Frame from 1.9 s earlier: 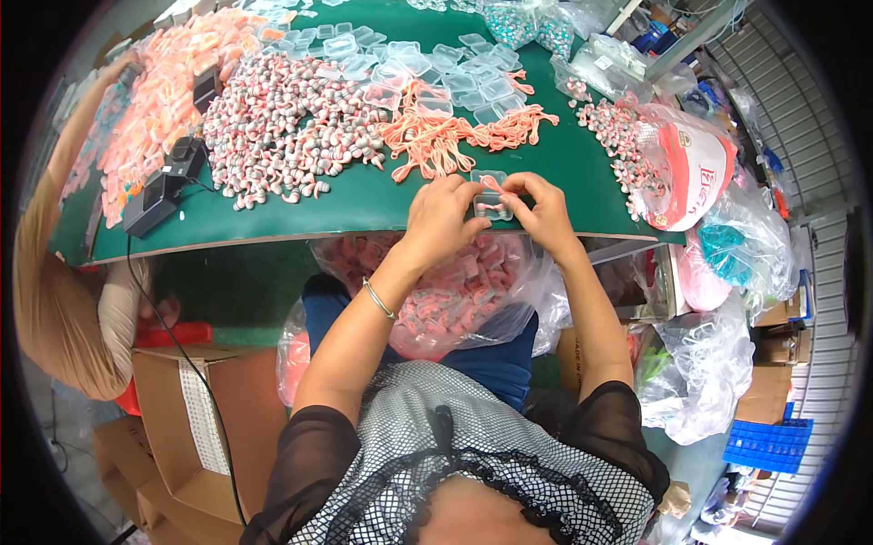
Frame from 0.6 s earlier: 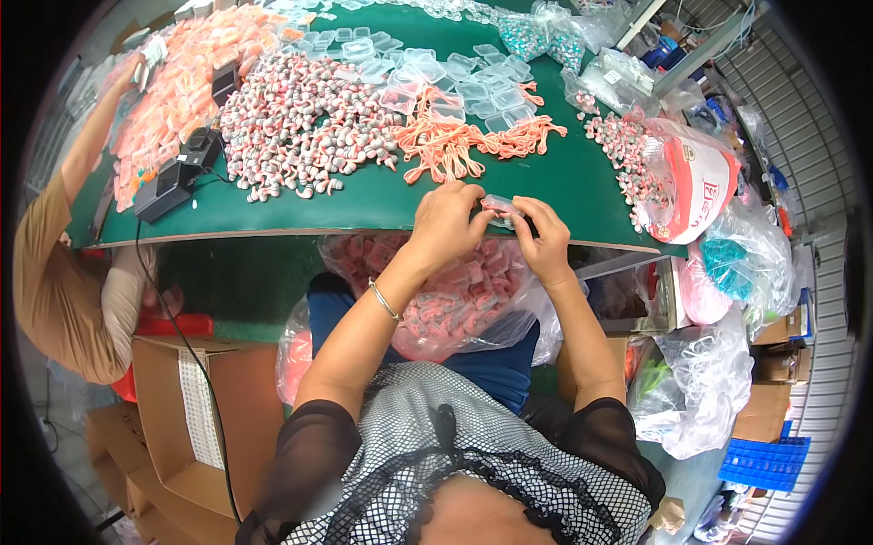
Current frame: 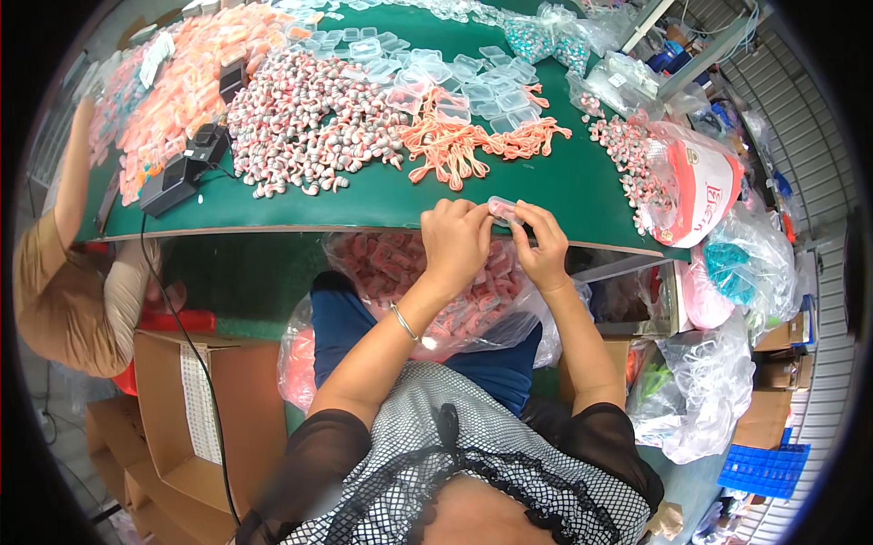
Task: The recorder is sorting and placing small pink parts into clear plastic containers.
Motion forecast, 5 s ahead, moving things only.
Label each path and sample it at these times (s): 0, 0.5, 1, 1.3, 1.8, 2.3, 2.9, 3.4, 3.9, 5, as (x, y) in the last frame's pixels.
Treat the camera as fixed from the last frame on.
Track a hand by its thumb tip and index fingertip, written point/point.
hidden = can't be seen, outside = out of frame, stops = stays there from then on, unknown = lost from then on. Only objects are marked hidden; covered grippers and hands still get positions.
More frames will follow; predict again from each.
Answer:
clear hinged plastic case: (503, 210) (506, 227) (476, 224) (481, 281) hidden hidden hidden hidden hidden hidden
clear hinged plastic case: hidden hidden hidden hidden (532, 184) (518, 204) (518, 204) (518, 204) (511, 203) (508, 204)
left hand: (490, 223)/(487, 213) (488, 235)/(502, 206) (473, 238)/(467, 221) (478, 292)/(476, 282) (478, 232)/(484, 225) (424, 137)/(421, 139) (456, 208)/(457, 203) (501, 212)/(502, 202) (505, 225)/(509, 193) (501, 224)/(499, 190)
right hand: (514, 223)/(519, 210) (507, 235)/(515, 218) (488, 199)/(484, 197) (484, 112)/(479, 92) (547, 156)/(541, 149) (563, 186)/(562, 175) (617, 173)/(621, 170) (530, 221)/(527, 210) (526, 209)/(523, 198) (517, 214)/(518, 206)

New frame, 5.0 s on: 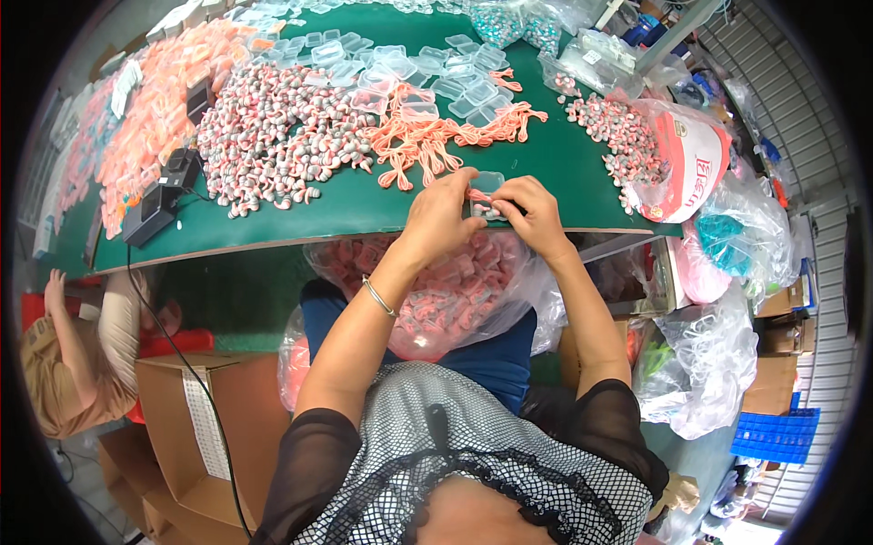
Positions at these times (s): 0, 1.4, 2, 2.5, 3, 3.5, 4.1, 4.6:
clear hinged plastic case: (486, 196) (485, 204) (486, 207) (483, 226) (472, 261) hidden hidden hidden
clear hinged plastic case: hidden hidden hidden (489, 108) (492, 112) (500, 171) (491, 192) (471, 195)
left hand: (481, 217)/(475, 182) (474, 204)/(467, 206) (474, 235)/(469, 201) (473, 236)/(471, 217) (471, 265)/(467, 256) (462, 279)/(465, 266) (368, 165)/(365, 160) (386, 192)/(388, 188)
right hand: (497, 205)/(497, 197) (500, 213)/(502, 203) (496, 222)/(499, 211) (486, 233)/(483, 213) (495, 105)/(496, 86) (517, 164)/(512, 150) (513, 201)/(514, 196) (498, 194)/(511, 188)

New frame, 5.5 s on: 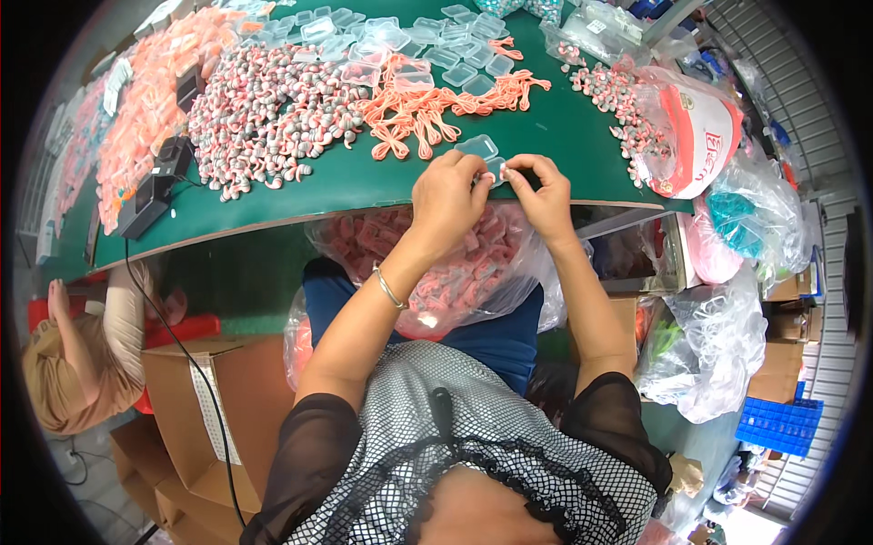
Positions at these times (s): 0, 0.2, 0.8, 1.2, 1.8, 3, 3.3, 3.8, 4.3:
coiled pink cord: hidden hidden (473, 107) (481, 119) (477, 172) stops
pink and gray earplug: (503, 169) (498, 170) (497, 180) (489, 184) (487, 184) hidden hidden hidden hidden
left hand: (490, 177)/(481, 172) (489, 177)/(479, 172) (486, 195)/(478, 166) (475, 199)/(468, 166) (476, 200)/(474, 150) (478, 191)/(468, 159) (475, 179)/(466, 168) stops
right hand: (509, 171)/(510, 167) (501, 173)/(506, 167) (483, 118)/(485, 112) (495, 127)/(496, 119) (497, 178)/(492, 170) (504, 159)/(502, 152) (505, 174)/(504, 166) (499, 183)/(499, 172) (494, 187)/(496, 177)

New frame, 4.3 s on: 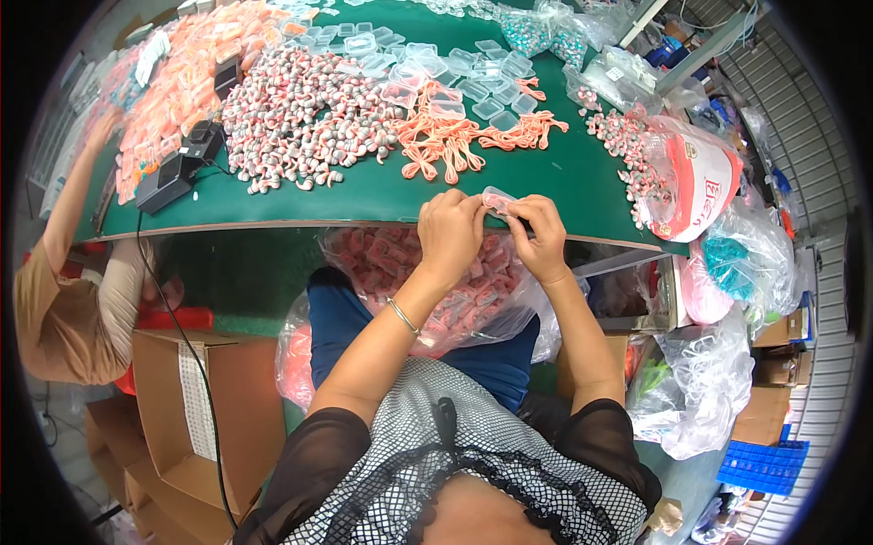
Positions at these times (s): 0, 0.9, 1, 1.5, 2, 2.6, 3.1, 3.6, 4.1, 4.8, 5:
clear hinged plastic case: (499, 203) (497, 201) (497, 201) (497, 203) (500, 203) (499, 207) (476, 219) hidden hidden hidden hidden
clear hinged plastic case: hidden hidden hidden hidden hidden (495, 115) (495, 115) (497, 150) (499, 188) stops
left hand: (490, 206)/(481, 200) (482, 224)/(482, 191) (483, 223)/(482, 186) (479, 214)/(480, 194) (483, 211)/(484, 201) (483, 214)/(490, 194) (463, 217)/(462, 212) (466, 281)/(462, 277) (376, 152)/(378, 148) (390, 168)/(388, 165) (390, 177)/(390, 173)
right hand: (510, 217)/(513, 209) (504, 223)/(508, 212) (503, 223)/(508, 212) (503, 224)/(509, 209) (504, 222)/(513, 206) (506, 222)/(509, 208) (479, 223)/(479, 206) (467, 130)/(470, 125) (513, 207)/(519, 197) (587, 131)/(603, 116) (578, 124)/(595, 112)

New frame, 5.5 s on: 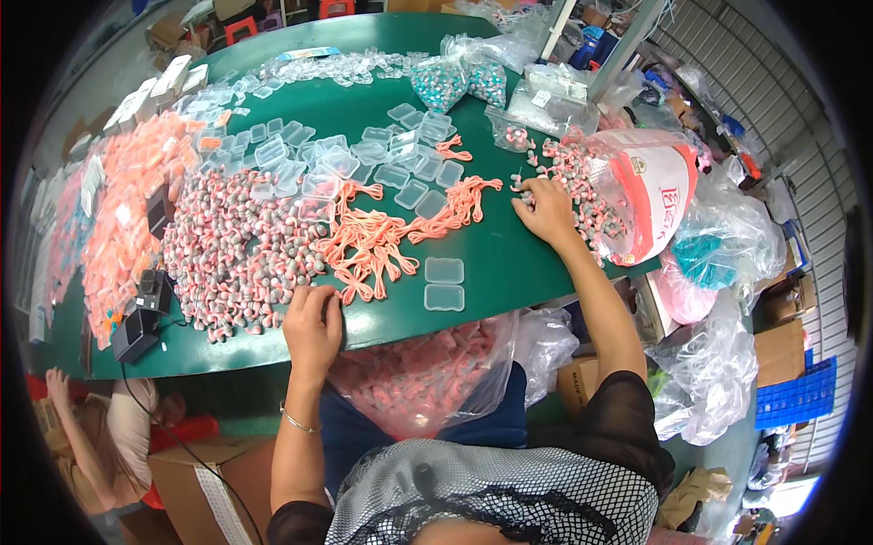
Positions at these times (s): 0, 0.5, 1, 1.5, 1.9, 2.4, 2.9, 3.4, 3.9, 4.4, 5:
small clear plastic bag: (510, 129) (515, 134) (511, 142) (505, 156) (514, 155) (512, 139) (558, 112) hidden hidden hidden hidden
pink and gray earplug: hidden hidden hidden hidden hidden hidden hidden (495, 158) (473, 266) (457, 290) (456, 297)
pink and gray earplug: hidden hidden hidden hidden hidden hidden hidden hidden (437, 282) (441, 293) (442, 299)
left hand: (333, 297)/(331, 291) (335, 307)/(333, 299) (335, 306)/(333, 298) (332, 299)/(331, 294) (336, 298)/(335, 292) (334, 297)/(333, 292) (335, 300)/(334, 294) (336, 296)/(334, 288) (434, 284)/(429, 275) (439, 298)/(433, 283) (444, 311)/(436, 283)
right hand: (520, 199)/(528, 186) (530, 127)/(527, 115) (520, 138)/(516, 133) (516, 147)/(514, 145) (521, 151)/(518, 147) (530, 135)/(529, 130) (538, 119)/(544, 101) (488, 161)/(486, 155) (472, 270)/(473, 262) (459, 290)/(462, 284) (461, 223)/(458, 214)

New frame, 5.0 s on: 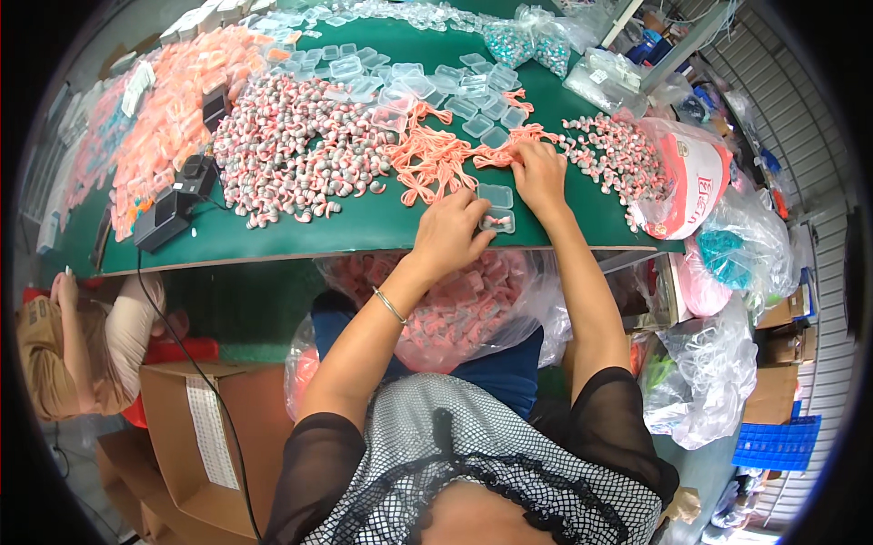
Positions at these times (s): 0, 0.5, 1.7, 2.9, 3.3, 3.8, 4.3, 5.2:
clear hinged plastic case: (495, 208) (495, 208) (498, 213) (495, 224) (493, 241) (453, 223) (467, 283) hidden
clear hinged plastic case: (486, 131) (486, 131) (486, 131) (486, 131) (486, 131) (486, 131) (484, 129) (521, 215)
coiled pink cord: (509, 157) (489, 211) (491, 214) (495, 222) hidden hidden hidden hidden
left hand: (490, 234)/(487, 206) (488, 231)/(483, 201) (491, 232)/(485, 201) (480, 242)/(479, 211) (480, 249)/(480, 228) (449, 230)/(444, 222) (465, 295)/(465, 280) (371, 184)/(373, 177)
right hand: (513, 162)/(512, 153) (506, 215)/(505, 205) (513, 209)/(516, 200) (500, 242)/(507, 220) (494, 248)/(500, 231) (460, 231)/(460, 218) (493, 134)/(489, 126) (531, 200)/(541, 207)

